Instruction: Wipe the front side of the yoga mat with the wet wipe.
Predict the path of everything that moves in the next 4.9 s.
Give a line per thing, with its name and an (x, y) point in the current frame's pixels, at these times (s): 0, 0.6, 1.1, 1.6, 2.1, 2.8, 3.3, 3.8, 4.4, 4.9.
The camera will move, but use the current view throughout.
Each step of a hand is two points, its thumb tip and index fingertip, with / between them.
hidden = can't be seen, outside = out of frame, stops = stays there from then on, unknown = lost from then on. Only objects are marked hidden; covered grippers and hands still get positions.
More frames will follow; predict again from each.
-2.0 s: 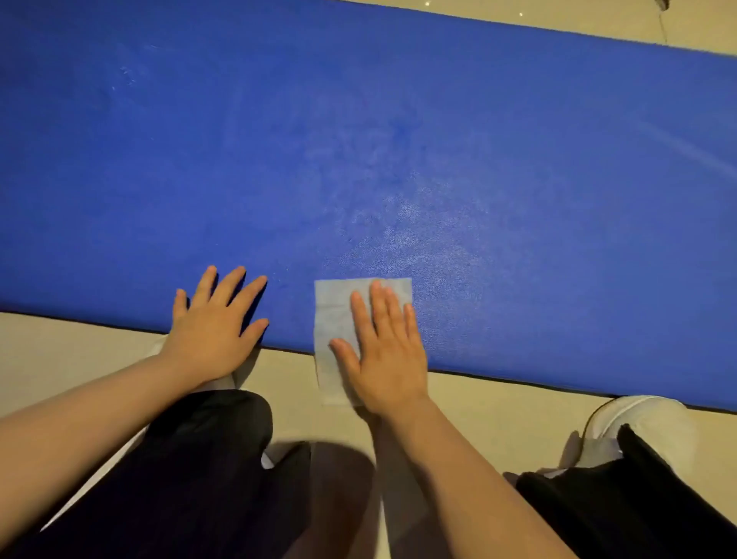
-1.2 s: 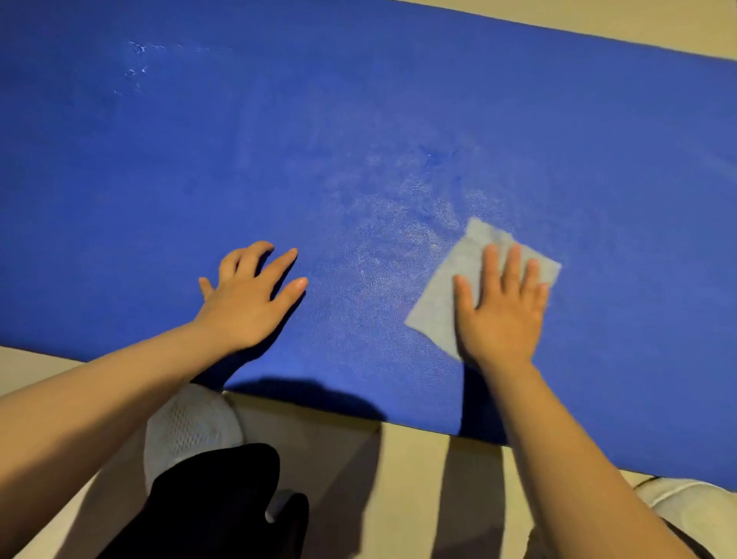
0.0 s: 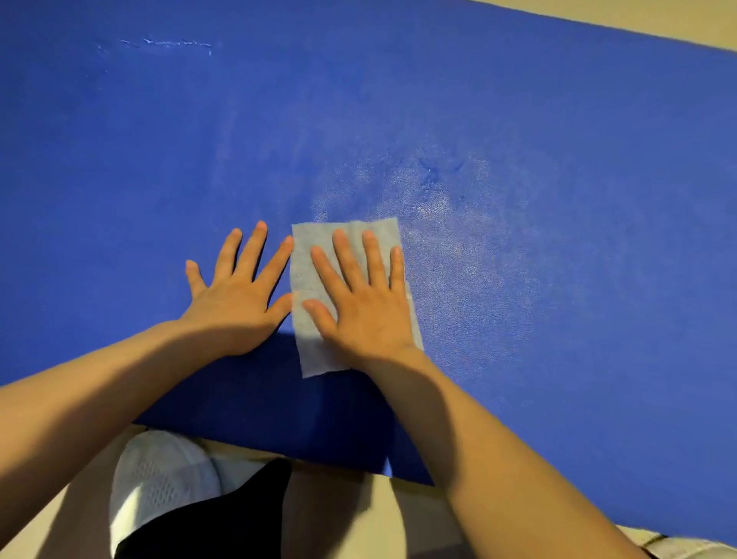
white wet wipe: (351, 294) (436, 170) (497, 186) (434, 139) (395, 119) (448, 58) (579, 105) (429, 172) (324, 341) (487, 371)
left hand: (295, 290)/(288, 235) (296, 290)/(274, 229) (295, 230)/(289, 198) (329, 152)/(301, 108) (336, 140)/(303, 101) (334, 142)/(304, 99) (332, 144)/(307, 100) (315, 172)/(303, 149) (258, 316)/(257, 276) (255, 385)/(248, 330)
right hand: (316, 302)/(327, 261) (405, 161)/(437, 122) (478, 176)/(509, 149) (405, 133)/(420, 97) (357, 111)/(377, 76) (420, 36)/(450, 5) (558, 89)/(595, 70) (403, 166)/(418, 126) (293, 342)/(317, 294) (448, 363)/(483, 321)

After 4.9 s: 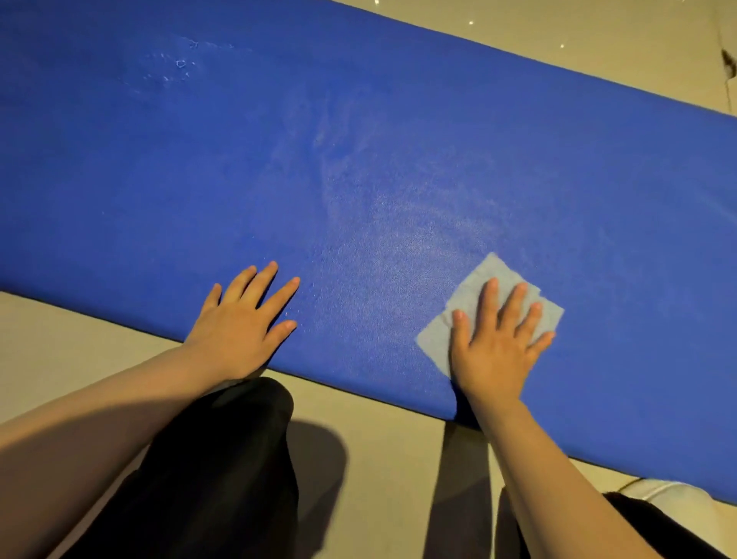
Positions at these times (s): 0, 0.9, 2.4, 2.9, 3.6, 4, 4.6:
white wet wipe: (489, 325) (381, 351) (554, 405) (608, 323) (540, 365) (515, 367) (546, 394)
left hand: (295, 314)/(291, 272) (298, 325)/(294, 281) (412, 355)/(414, 325) (405, 349)/(413, 310) (410, 361)/(410, 317) (414, 359)/(399, 326) (405, 362)/(391, 329)
right hand: (457, 313)/(486, 287) (341, 355)/(372, 311) (594, 381)/(592, 354) (651, 288)/(655, 276) (538, 443)/(533, 424) (460, 378)/(464, 333) (493, 400)/(506, 349)

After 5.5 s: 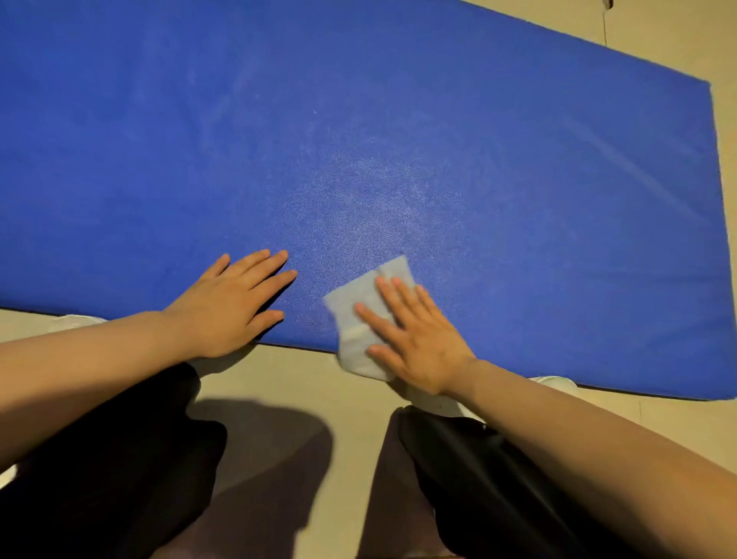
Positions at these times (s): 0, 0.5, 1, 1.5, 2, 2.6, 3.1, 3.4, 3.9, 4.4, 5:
white wet wipe: (374, 319) (463, 293) (392, 285) (481, 271) (347, 260) (410, 178) (500, 136) (397, 114) (414, 51) (489, 40) (532, 60)
left hand: (282, 312)/(291, 272) (276, 313)/(289, 274) (267, 261)/(276, 219) (310, 213)/(320, 175) (297, 156)/(268, 120) (279, 152)/(258, 125) (279, 157)/(257, 131) (283, 158)/(260, 133) stops
right hand: (371, 341)/(363, 305) (446, 297)/(458, 259) (364, 310)/(368, 279) (475, 252)/(495, 237) (324, 272)/(328, 227) (368, 175)/(404, 154) (472, 117)/(511, 110) (366, 115)/(376, 95) (378, 45)/(408, 21) (470, 11)/(500, 8) (517, 43)/(543, 47)

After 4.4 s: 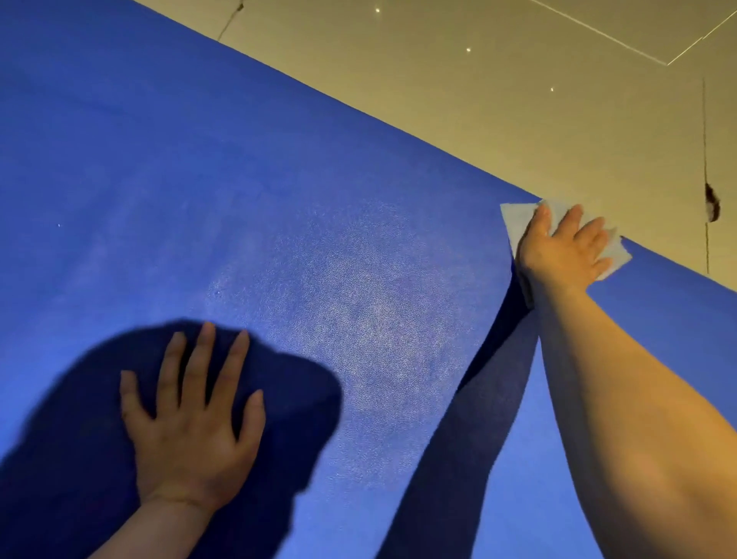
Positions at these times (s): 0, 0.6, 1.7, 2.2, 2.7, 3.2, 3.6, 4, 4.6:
white wet wipe: (562, 246) (616, 287) (360, 441) outside outside outside outside (117, 558) (224, 488)
left hand: (250, 389)/(233, 335) (253, 393)/(235, 339) (230, 425)/(219, 353) outside/(169, 534) outside outside outside/(395, 556) outside/(145, 490) (253, 520)/(268, 431)
right hand: (546, 212)/(583, 211) (600, 266)/(632, 269) (319, 469)/(345, 407) outside outside outside outside outside outside

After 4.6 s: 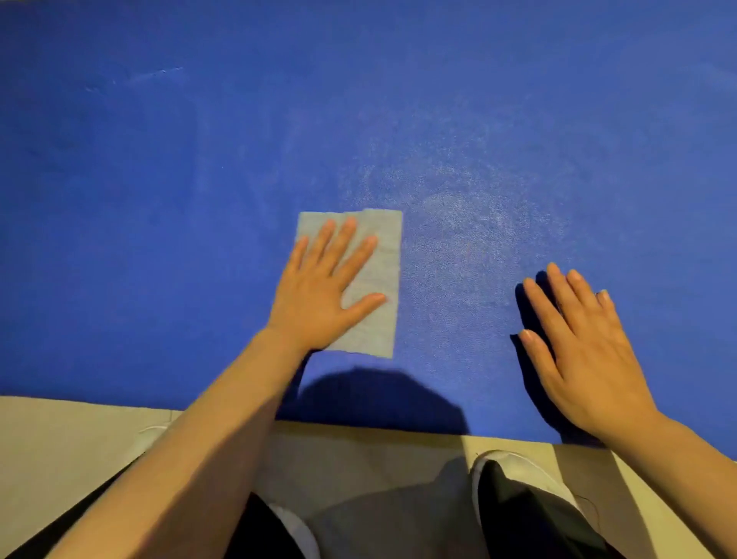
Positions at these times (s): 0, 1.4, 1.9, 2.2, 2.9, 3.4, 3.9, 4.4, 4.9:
white wet wipe: (349, 281) (440, 186) (429, 188) (396, 110) (420, 38) (439, 18) (316, 26) (507, 75) (510, 64)
left hand: (377, 291)/(365, 241) (456, 197)/(452, 161) (452, 179)/(442, 149) (420, 108)/(411, 79) (448, 28)/outside outside (350, 12)/outside (544, 71)/(539, 31) (316, 152)/(295, 139)
right hand: (526, 329)/(530, 283) (534, 152)/(550, 124) (525, 132)/(538, 108) (528, 139)/(538, 113) (528, 142)/(541, 111) (526, 144)/(539, 113) (527, 142)/(540, 112) stops

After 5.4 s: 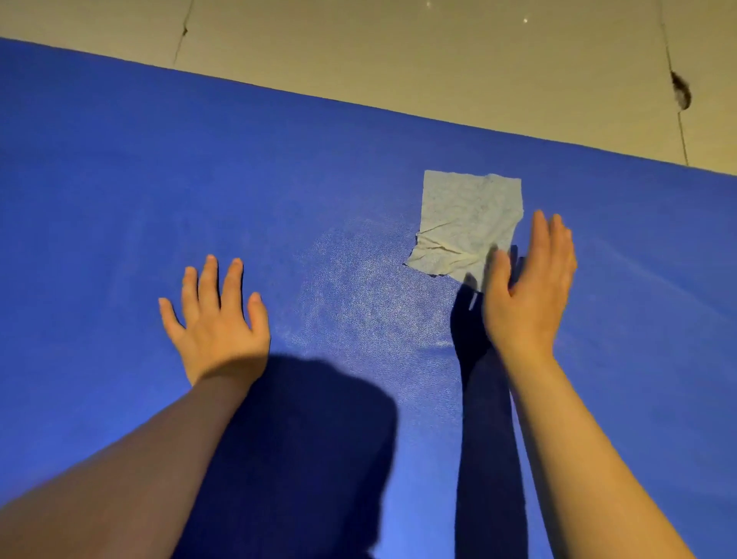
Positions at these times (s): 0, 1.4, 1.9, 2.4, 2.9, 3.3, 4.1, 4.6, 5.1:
white wet wipe: (466, 226) (559, 412) (271, 400) (354, 234) (380, 325) (426, 401) (260, 555) outside outside
blue yoga mat: (207, 294) (207, 294) (207, 294) (207, 294) (207, 294) (207, 294) (199, 350) outside (419, 552)
left hand: (248, 296)/(228, 265) (247, 296)/(227, 266) (109, 331)/(76, 299) (119, 329)/(84, 298) (121, 329)/(82, 296) (98, 318)/(93, 298) outside/(40, 523) outside outside
right hand: (505, 252)/(540, 217) (533, 417)/(568, 383) (231, 442)/(224, 394) (298, 236)/(323, 195) (321, 338)/(342, 289) (364, 400)/(403, 347) outside outside outside

